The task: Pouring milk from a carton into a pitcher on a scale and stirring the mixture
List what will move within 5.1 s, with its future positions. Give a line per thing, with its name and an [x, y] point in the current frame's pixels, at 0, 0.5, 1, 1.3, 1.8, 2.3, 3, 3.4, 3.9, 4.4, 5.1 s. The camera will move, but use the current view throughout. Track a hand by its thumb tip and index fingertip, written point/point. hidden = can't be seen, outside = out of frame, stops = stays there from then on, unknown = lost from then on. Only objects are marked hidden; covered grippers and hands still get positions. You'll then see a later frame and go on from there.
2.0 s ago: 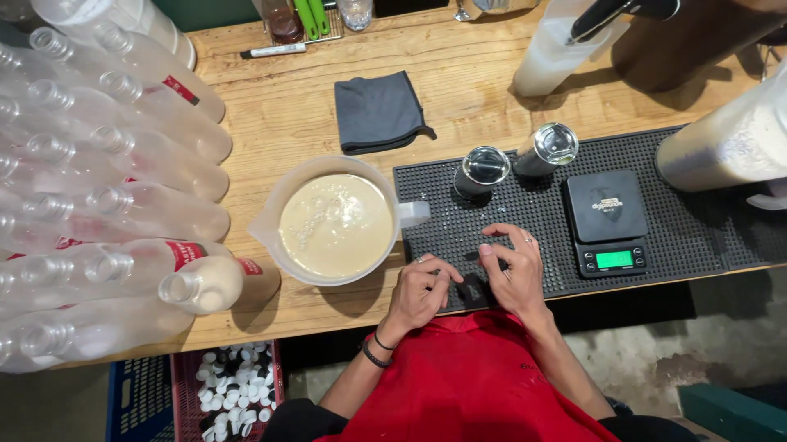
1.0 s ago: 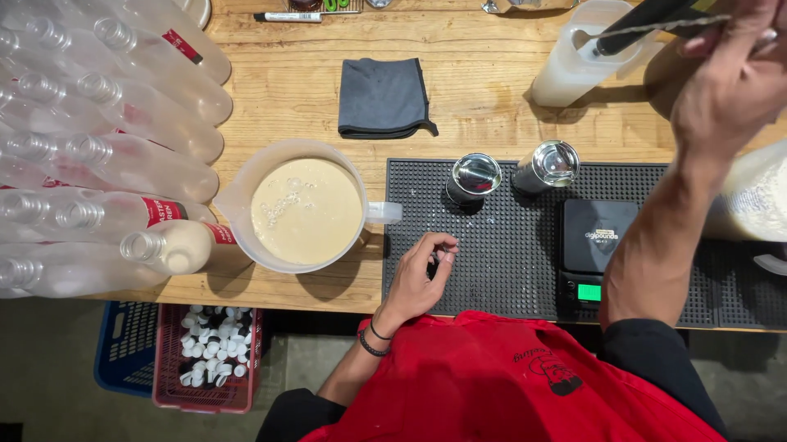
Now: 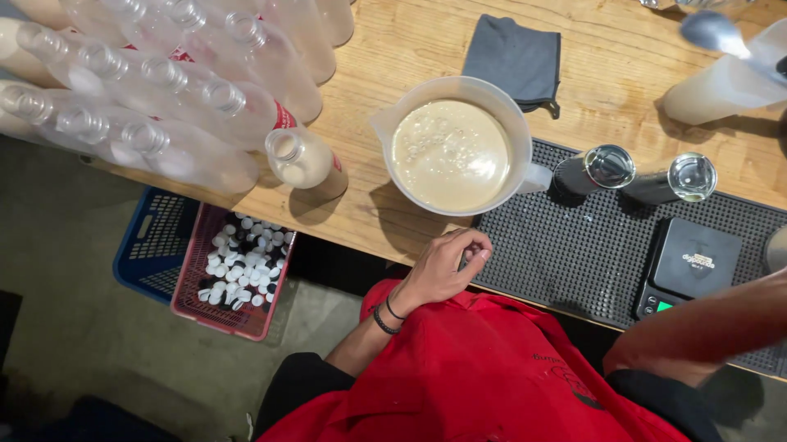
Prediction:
long twisted metal bar spoon: [610, 136] [470, 168] [473, 164] [462, 150] [463, 148] [488, 138] [495, 144] [463, 155] [478, 130] [463, 151] [478, 156]
left hand: [486, 253]/[490, 250] [412, 241]/[412, 246] [394, 234]/[394, 238] [392, 232]/[392, 234] [396, 225]/[397, 229] [393, 224]/[393, 227] [387, 222]/[380, 217] [396, 222]/[383, 221] [400, 218]/[394, 218] stops

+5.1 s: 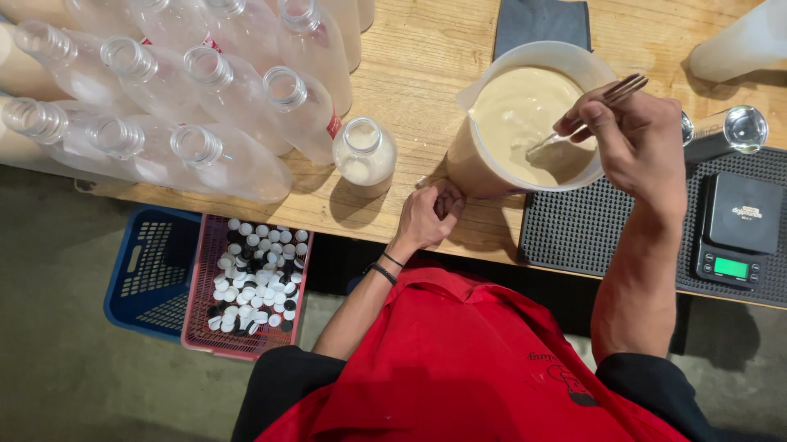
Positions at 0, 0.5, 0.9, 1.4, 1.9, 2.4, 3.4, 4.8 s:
long twisted metal bar spoon: [580, 122] [579, 105] [580, 122] [571, 94] [572, 112] [551, 98] [584, 97] [569, 108]
right hand: [584, 98]/[566, 118] [584, 87]/[568, 104] [582, 94]/[568, 114] [579, 84]/[557, 97] [570, 87]/[558, 101] [558, 80]/[542, 88] [590, 58]/[579, 76] [569, 84]/[558, 105]

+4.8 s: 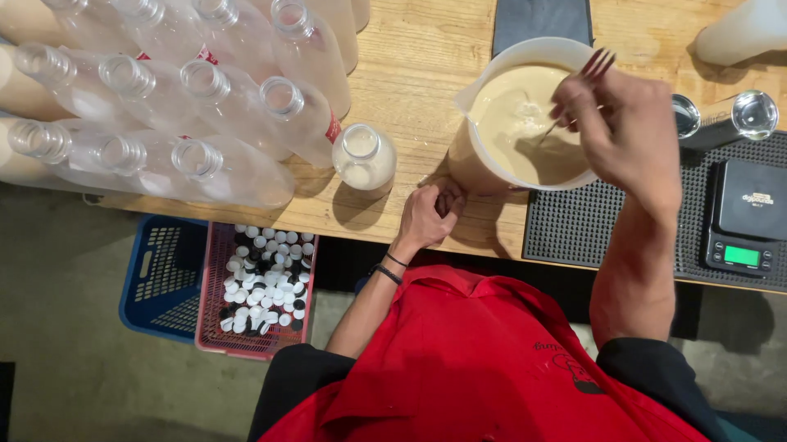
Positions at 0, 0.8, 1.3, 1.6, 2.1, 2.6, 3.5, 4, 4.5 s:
long twisted metal bar spoon: [568, 104] [543, 112] [557, 122] [554, 85] [542, 99] [578, 89] [556, 108] [556, 125] [564, 123]
left hand: [460, 204]/[456, 203] [463, 201]/[458, 201] [465, 201]/[460, 198] [464, 201]/[460, 199] [466, 200]/[459, 199] [420, 269]/[420, 281] [348, 270]/[354, 271] [441, 250]/[439, 255] [444, 206]/[437, 209]
right hand: [568, 81]/[557, 102] [547, 92]/[532, 100] [548, 114]/[542, 133] [563, 75]/[547, 90] [548, 84]/[533, 98] [580, 70]/[567, 82] [571, 96]/[553, 104] [545, 116]/[536, 129] [562, 107]/[553, 114]

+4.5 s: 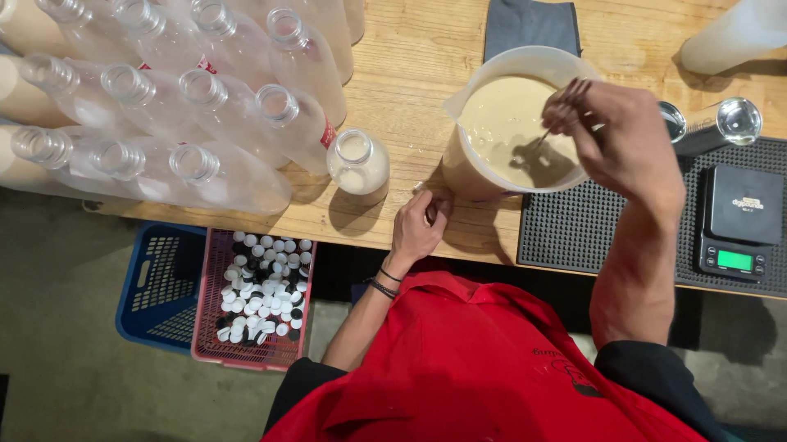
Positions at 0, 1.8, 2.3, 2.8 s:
long twisted metal bar spoon: [553, 123] hidden [754, 164] hidden
left hand: [439, 209]/[432, 212] [450, 215]/[436, 225] [511, 236]/[507, 242] [548, 238]/[551, 238]

